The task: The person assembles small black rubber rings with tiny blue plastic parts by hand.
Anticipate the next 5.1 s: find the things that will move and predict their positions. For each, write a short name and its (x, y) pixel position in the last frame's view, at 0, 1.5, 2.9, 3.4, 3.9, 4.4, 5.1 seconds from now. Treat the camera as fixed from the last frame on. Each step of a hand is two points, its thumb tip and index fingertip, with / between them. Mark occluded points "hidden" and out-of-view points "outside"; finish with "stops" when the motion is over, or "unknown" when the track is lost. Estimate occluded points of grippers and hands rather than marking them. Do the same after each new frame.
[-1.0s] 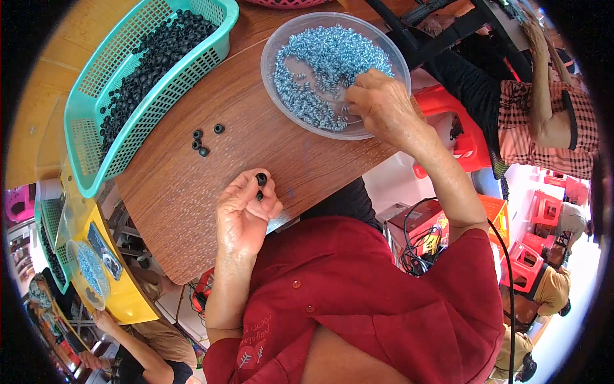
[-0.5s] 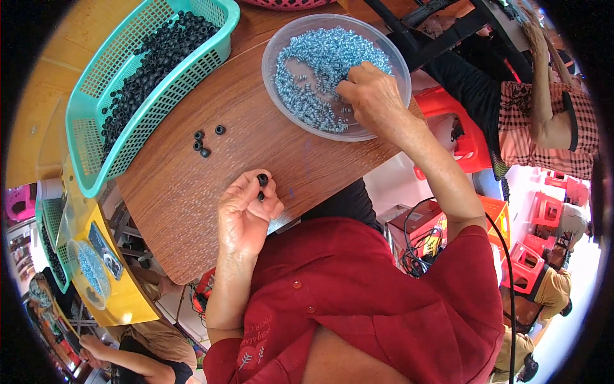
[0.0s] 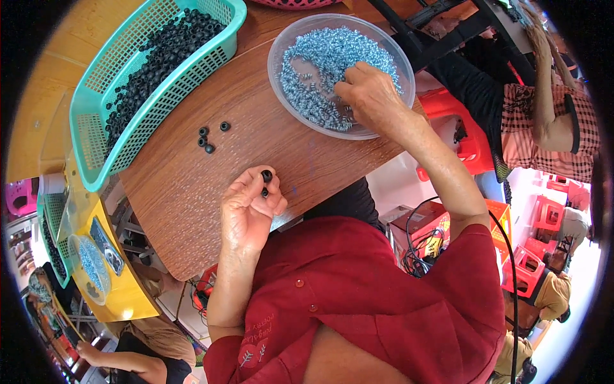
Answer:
black rubber ring: (267, 176) (250, 175) (258, 192) (264, 194) (269, 199) (277, 207) (257, 184)
black rubber ring: (265, 192) (252, 198) hidden hidden hidden hidden hidden
tiny blue plastic part: hidden (273, 178) (265, 189) hidden hidden hidden hidden
left hand: (253, 176)/(267, 173) (243, 180)/(256, 171) (256, 197)/(255, 182) (263, 200)/(264, 184) (267, 205)/(266, 191) (276, 209)/(275, 198) (246, 188)/(254, 180)
right hand: (351, 100)/(348, 97) (275, 184)/(281, 183) (275, 195)/(273, 185) (279, 196)/(276, 188) (283, 203)/(278, 193) (287, 211)/(273, 196) (268, 203)/(262, 175)

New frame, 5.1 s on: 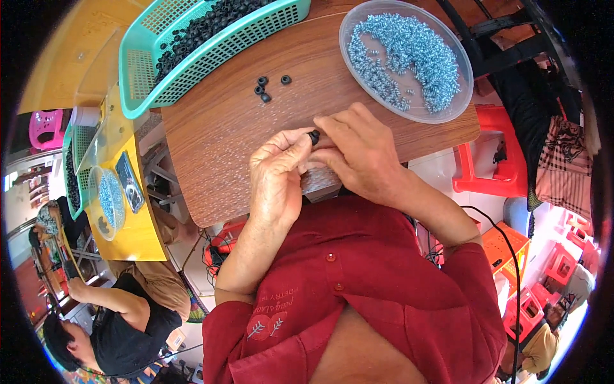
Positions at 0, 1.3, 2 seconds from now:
black rubber ring: (314, 136) (378, 31) hidden
left hand: (302, 137)/(311, 132) (250, 120)/(246, 109) (165, 103)/(156, 95)
right hand: (320, 157)/(322, 127) (363, 49)/(372, 33) outside

